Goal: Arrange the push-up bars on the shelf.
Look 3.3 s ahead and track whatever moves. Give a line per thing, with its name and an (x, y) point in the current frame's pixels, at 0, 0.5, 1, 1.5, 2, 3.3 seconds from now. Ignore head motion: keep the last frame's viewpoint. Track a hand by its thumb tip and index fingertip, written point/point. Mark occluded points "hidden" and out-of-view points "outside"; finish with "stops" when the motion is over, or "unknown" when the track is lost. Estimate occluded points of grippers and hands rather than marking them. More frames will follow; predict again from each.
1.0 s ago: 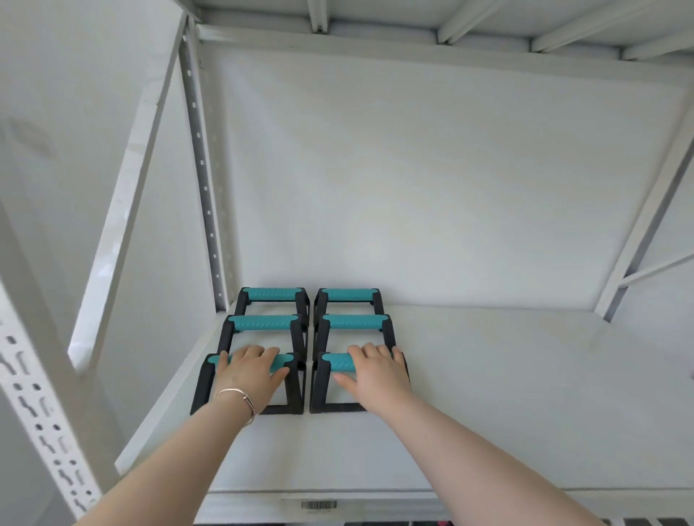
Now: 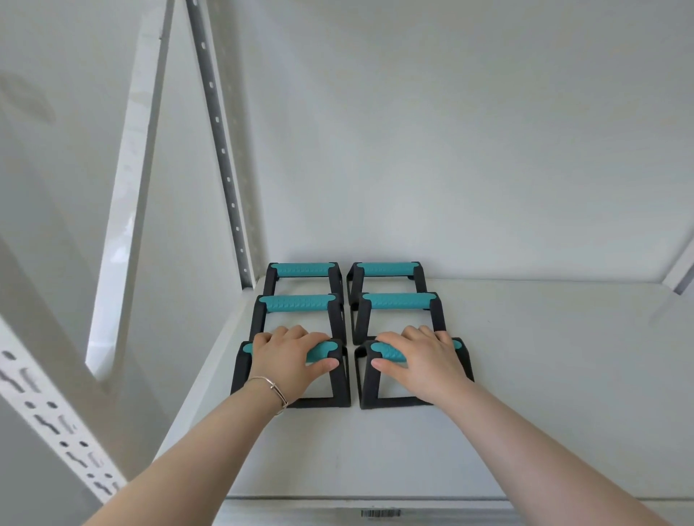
left hand: (336, 354)/(327, 335) (336, 353)/(327, 333) (336, 354)/(327, 334) (336, 354)/(327, 333) (333, 317)/(322, 297) (321, 266)/(318, 263)
right hand: (374, 355)/(378, 335) (373, 353)/(377, 333) (373, 351)/(377, 332) (373, 352)/(377, 333) (365, 326)/(375, 305) (360, 269)/(370, 265)

